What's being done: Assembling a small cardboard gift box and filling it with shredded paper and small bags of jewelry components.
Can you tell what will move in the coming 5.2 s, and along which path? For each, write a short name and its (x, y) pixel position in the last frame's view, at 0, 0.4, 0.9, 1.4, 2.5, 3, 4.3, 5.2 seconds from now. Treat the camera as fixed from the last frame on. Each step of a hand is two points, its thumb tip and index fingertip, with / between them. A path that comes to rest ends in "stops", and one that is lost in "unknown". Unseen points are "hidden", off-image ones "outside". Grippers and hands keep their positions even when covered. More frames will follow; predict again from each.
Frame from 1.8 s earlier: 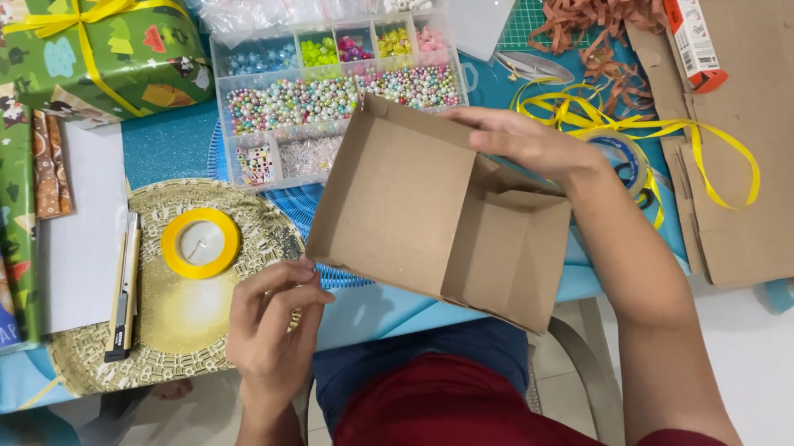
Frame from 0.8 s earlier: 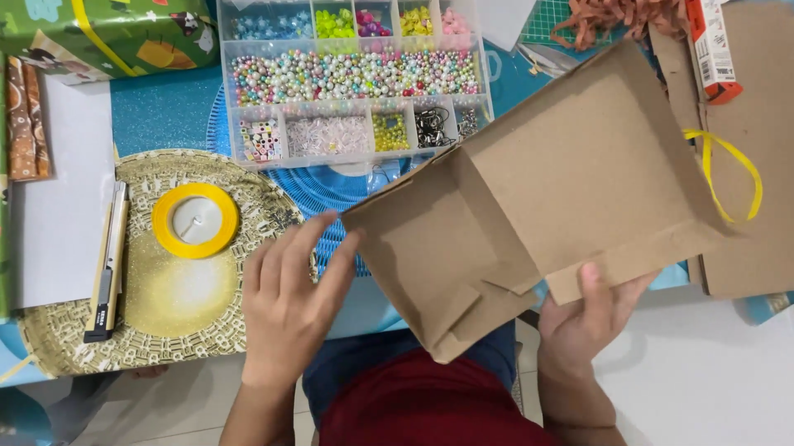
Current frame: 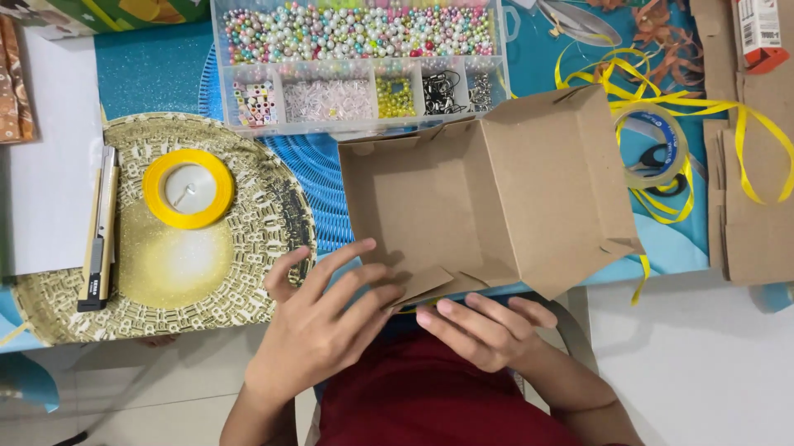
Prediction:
brown cardboard gift box with hinged lid: (490, 201) (489, 193) (487, 190) (481, 189) (477, 187) (471, 192) (458, 195) (459, 196)
left hand: (391, 296)/(393, 293) (390, 309)/(391, 285) (395, 300)/(404, 278) (389, 291)/(411, 275) (398, 325)/(412, 277) (374, 288)/(394, 282) (446, 296)/(474, 269) (446, 279)/(471, 265)
right hand: (424, 315)/(426, 318) (423, 313)/(420, 314) (415, 312)/(418, 325) (417, 307)/(418, 321) (429, 307)/(420, 300) (418, 289)/(433, 278) (476, 299)/(466, 293) (472, 302)/(460, 292)

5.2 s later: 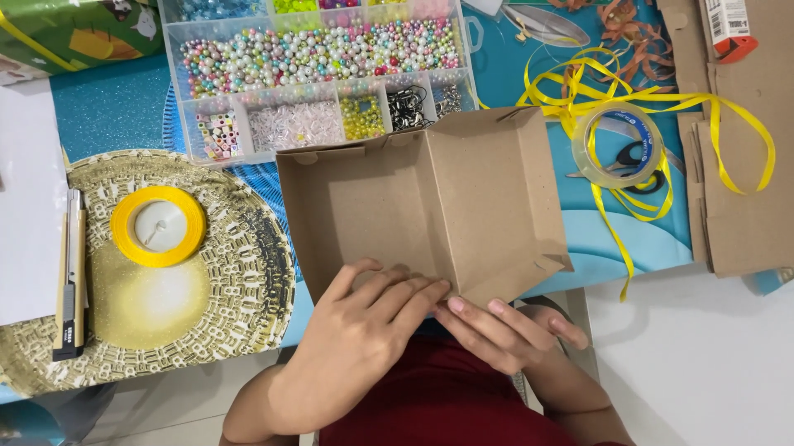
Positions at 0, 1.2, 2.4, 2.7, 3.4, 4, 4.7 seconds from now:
brown cardboard gift box with hinged lid: (428, 211) (425, 213) (412, 207) (401, 206) (396, 214) (388, 221) (381, 222)
left hand: (418, 299)/(442, 282) (419, 295)/(431, 290) (434, 287)/(409, 303) (414, 282)/(410, 306) (403, 299)/(419, 287) (511, 314)/(511, 286) (501, 308)/(503, 305)
right hand: (449, 316)/(438, 307) (452, 326)/(443, 327) (438, 310)/(438, 311) (450, 315)/(442, 304) (444, 292)/(440, 299) (510, 294)/(538, 261) (539, 283)/(530, 284)

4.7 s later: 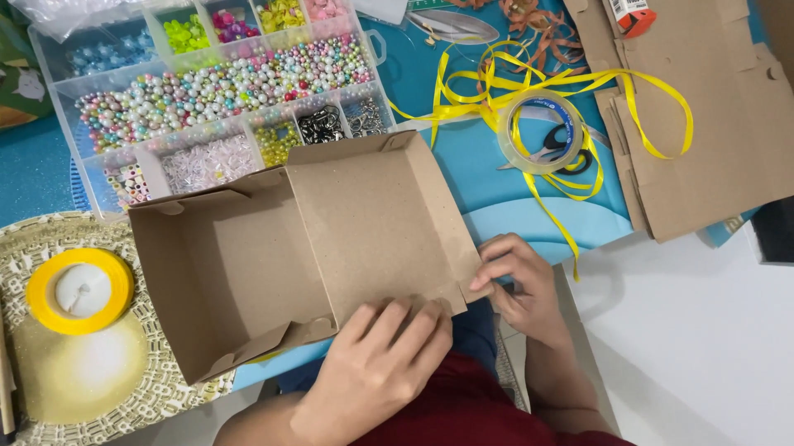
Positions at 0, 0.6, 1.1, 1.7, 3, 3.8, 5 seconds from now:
brown cardboard gift box with hinged lid: (310, 250) (309, 247) (307, 247) (307, 247) (316, 246) (306, 210) (318, 220)
left hand: (435, 318)/(439, 314) (437, 311)/(446, 305) (474, 344)/(445, 276) (438, 304)/(449, 285) (461, 331)/(453, 297) (162, 333)/(170, 336) (219, 316)/(202, 302)
right hand: (479, 284)/(473, 285) (467, 297)/(477, 295) (461, 285)/(464, 299) (459, 291)/(464, 302) (480, 285)/(470, 283) (492, 144)/(476, 151) (488, 92)/(473, 90)

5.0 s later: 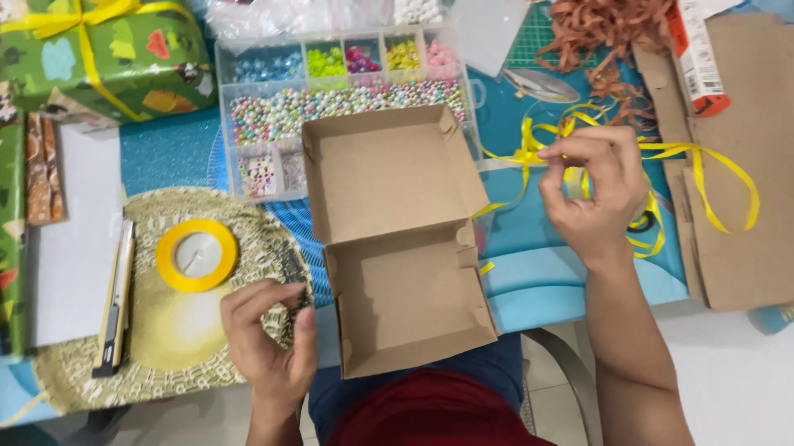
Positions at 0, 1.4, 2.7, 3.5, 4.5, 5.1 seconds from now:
brown cardboard gift box with hinged lid: (399, 235) (387, 238) (384, 241) (384, 242) (388, 236) (388, 236)
bunch of rust and cream shredded paper: (608, 22) outside hidden (610, 29) (762, 37) (391, 246)
left hand: (304, 302)/(292, 288) (296, 256)/(289, 244) (301, 255)/(291, 240) (303, 255)/(292, 241) (362, 358)/(248, 260) (356, 308)/(371, 245)
right hand: (568, 151)/(556, 147) outside unknown

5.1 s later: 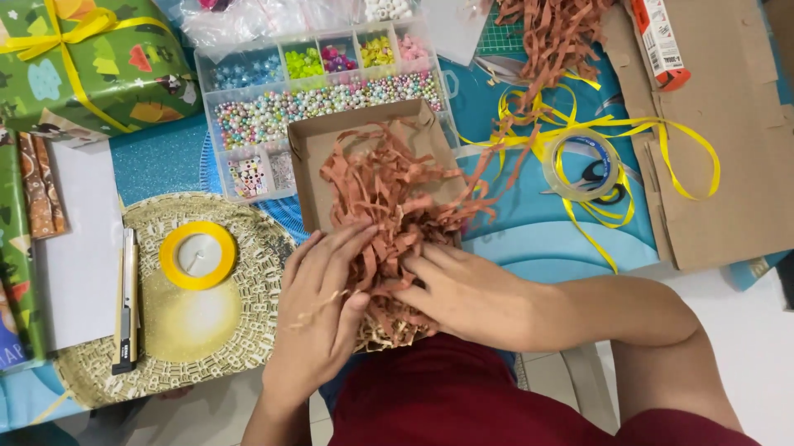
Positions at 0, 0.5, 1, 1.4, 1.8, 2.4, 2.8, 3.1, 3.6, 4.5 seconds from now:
bunch of rust and cream shredded paper: (391, 235) (407, 246) (405, 281) (398, 271) (414, 278) (412, 274) (408, 266) (403, 262) (430, 275) (413, 282)
left hand: (363, 291)/(371, 234) (380, 283)/(388, 267) (369, 302)/(369, 265) (372, 296)/(382, 259) (385, 305)/(393, 267) (378, 304)/(384, 268) (372, 303)/(364, 262) (385, 318)/(366, 254) (428, 284)/(431, 248) (380, 291)/(382, 270)
right hand: (420, 299)/(391, 285) (449, 320)/(419, 295) (382, 244)/(380, 212) (395, 308)/(373, 279) (503, 285)/(477, 152) (529, 212)/(525, 216) (386, 302)/(384, 294) (390, 304)/(369, 287) (493, 208)/(484, 177) (606, 73)/(625, 89)

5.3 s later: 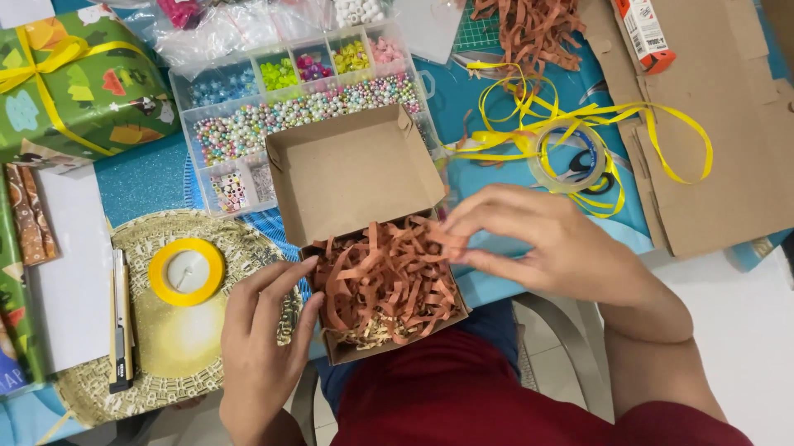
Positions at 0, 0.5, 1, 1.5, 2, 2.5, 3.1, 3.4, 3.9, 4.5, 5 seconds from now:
bunch of rust and cream shredded paper: (387, 282) (360, 285) (393, 282) (390, 283) (392, 288) (365, 291) (367, 284) (378, 280) (375, 287) (372, 275) (361, 287)
left hand: (319, 297)/(306, 260) (339, 312)/(317, 271) (408, 321)/(404, 260) (353, 283)/(380, 255) (352, 291)/(367, 277) (319, 296)/(318, 258) (314, 359)/(300, 350) (360, 303)/(360, 301) (345, 300)/(353, 264) (342, 312)/(344, 306) (322, 310)/(312, 281)
right hand: (457, 262)/(446, 254) (399, 311)/(371, 283) (467, 218)/(457, 196) (471, 192)/(467, 175) (450, 260)/(439, 222) (375, 309)/(355, 299) (426, 307)/(411, 282) (432, 308)/(419, 292) (394, 291)/(375, 255) (393, 281)/(386, 272) (392, 321)/(368, 274)

